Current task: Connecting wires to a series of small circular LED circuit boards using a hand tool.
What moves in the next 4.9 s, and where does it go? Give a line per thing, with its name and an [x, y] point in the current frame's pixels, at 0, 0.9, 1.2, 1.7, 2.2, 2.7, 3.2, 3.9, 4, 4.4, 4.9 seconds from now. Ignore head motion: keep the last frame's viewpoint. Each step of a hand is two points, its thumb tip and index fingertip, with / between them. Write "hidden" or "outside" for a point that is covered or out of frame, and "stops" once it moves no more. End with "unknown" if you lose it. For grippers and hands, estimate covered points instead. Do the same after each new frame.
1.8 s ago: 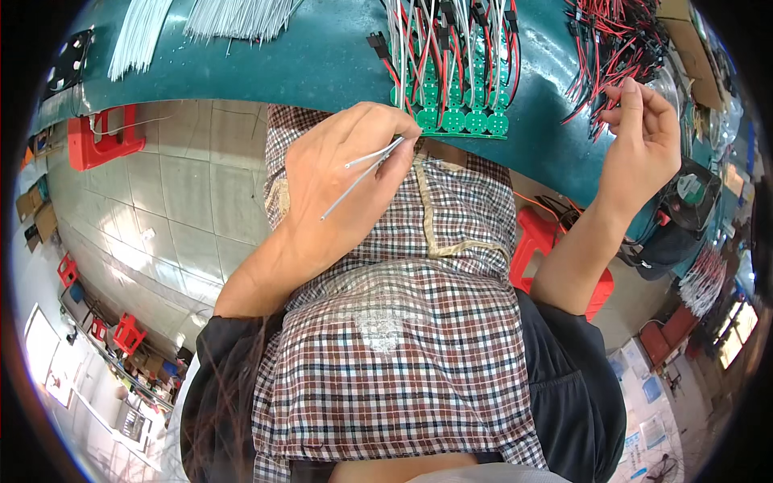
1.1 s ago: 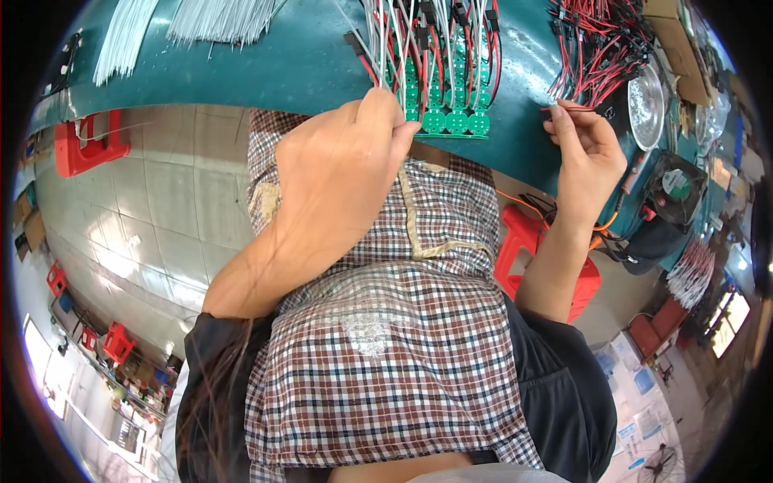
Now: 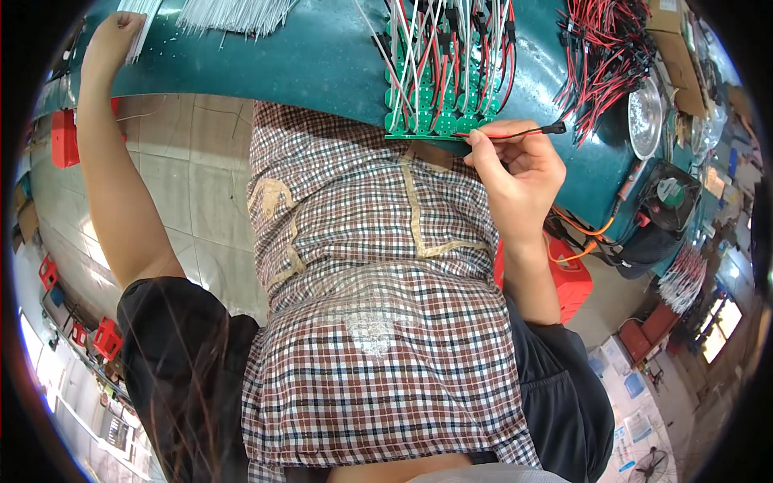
white and grey wire pair: hidden hidden hidden hidden hidden [202, 7] [277, 135] [369, 165] [368, 165] [371, 170] [379, 173]
red-black connector wire: [515, 134] [501, 139] [482, 144] [459, 91] stops
left hand: [142, 14]/[130, 21] outside/[139, 4] outside outside/[203, 10] outside/[210, 0] [246, 15]/[249, 2] [360, 119]/[359, 107] [419, 141]/[421, 134] [419, 141]/[420, 134] [417, 146]/[421, 135] [421, 144]/[424, 139]
right hand: [472, 136]/[485, 140] [468, 135]/[480, 133] [468, 136]/[478, 130] [455, 133]/[472, 119] [523, 109]/[531, 109] [612, 61]/[610, 65] [552, 114]/[559, 104] unknown

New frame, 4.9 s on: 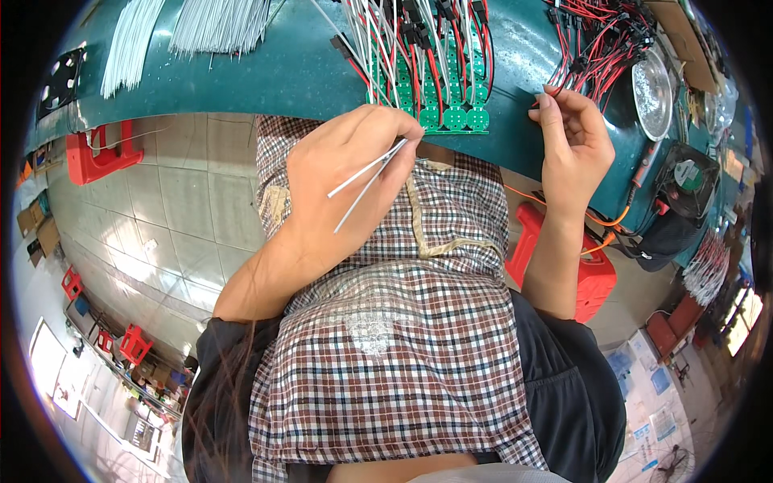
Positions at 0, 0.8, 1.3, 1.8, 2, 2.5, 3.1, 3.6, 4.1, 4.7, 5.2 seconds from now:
white and grey wire pair: [371, 174] [397, 58] [395, 63] [395, 63] [395, 63] hidden hidden hidden hidden hidden hidden
white and grey wire pair: hidden hidden hidden hidden hidden hidden hidden [179, 36] [233, 99] [357, 154] [389, 168]
red-black connector wire: [559, 89] [524, 127] [526, 128] [524, 130] [521, 132] hidden hidden hidden hidden hidden hidden
left hand: [409, 142]/[409, 137] [422, 122]/[410, 118] [360, 96]/[350, 85] [147, 41]/[134, 48] [135, 52]/[125, 58] [130, 68]/[125, 72] [206, 21]/[202, 30] [189, 35]/[188, 32] [283, 94]/[280, 87] [407, 138]/[407, 128] [432, 143]/[433, 133]
right hand: [542, 98]/[546, 90] [474, 131]/[485, 126] [479, 129]/[489, 126] [478, 130]/[488, 127] [477, 129]/[487, 127] [462, 133]/[469, 111] [447, 129]/[465, 127] [450, 133]/[463, 131] [559, 80]/[574, 91] [601, 78]/[612, 70] [612, 78]/[612, 75]

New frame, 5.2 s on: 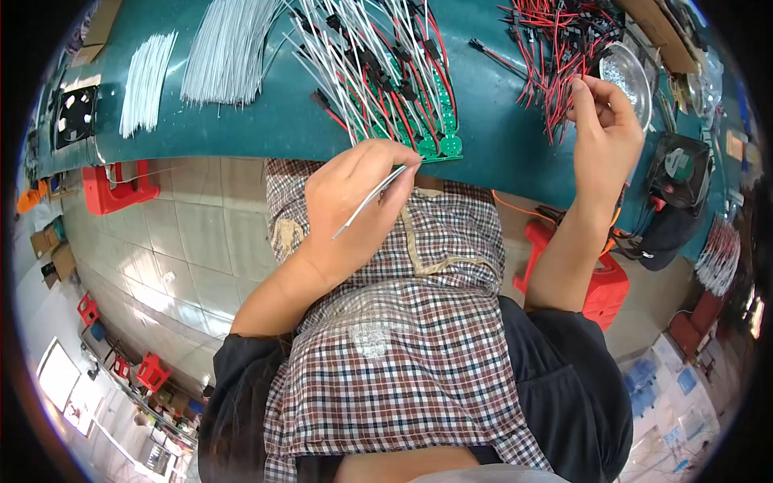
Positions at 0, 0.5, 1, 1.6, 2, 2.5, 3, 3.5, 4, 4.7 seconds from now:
white and grey wire pair: [373, 197] [374, 200] [375, 201] [377, 202] [400, 131] [403, 98] hidden hidden hidden hidden
red-black connector wire: [587, 70] [583, 73] [581, 74] [578, 75] [547, 112] [504, 174] [505, 178] [500, 183] [499, 177] hidden
left hand: [410, 172]/[407, 163] [407, 170]/[407, 162] [408, 172]/[410, 163] [409, 172]/[410, 163] [427, 162]/[408, 161] [425, 151]/[415, 150] [245, 83]/[233, 79] [167, 79]/[156, 88] [150, 97]/[143, 105] [185, 76]/[184, 79]
right hand: [577, 82]/[578, 79] [574, 85]/[576, 82] [573, 87]/[574, 83] [570, 88]/[572, 84] [534, 117]/[539, 112] [486, 162]/[490, 154] [486, 166]/[488, 158] [486, 167]/[490, 161] [485, 168]/[489, 165] [446, 150]/[456, 142]

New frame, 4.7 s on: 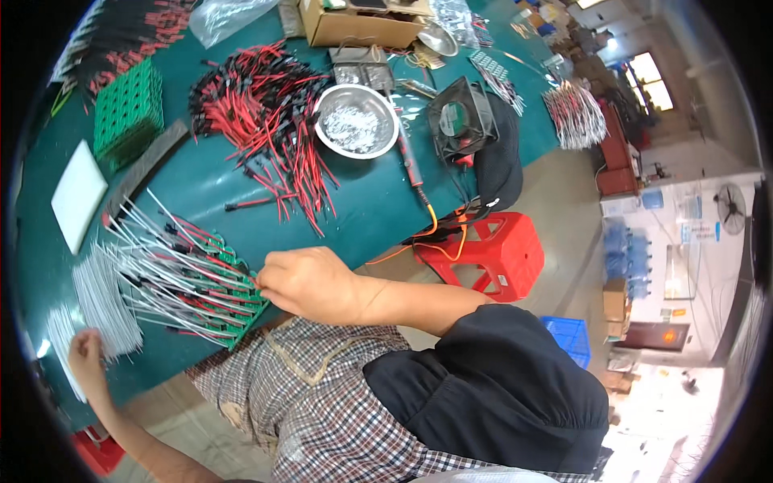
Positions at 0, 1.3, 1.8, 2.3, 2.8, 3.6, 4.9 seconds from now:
white and grey wire pair: hidden [118, 368] [208, 398] [253, 353] [257, 353] [260, 341] [192, 281]
left hand: [88, 332]/[89, 334] [127, 358]/[121, 348] [218, 351]/[213, 346] [260, 316]/[252, 313] [260, 318]/[252, 313] [263, 314]/[255, 311] [225, 311]/[214, 327]

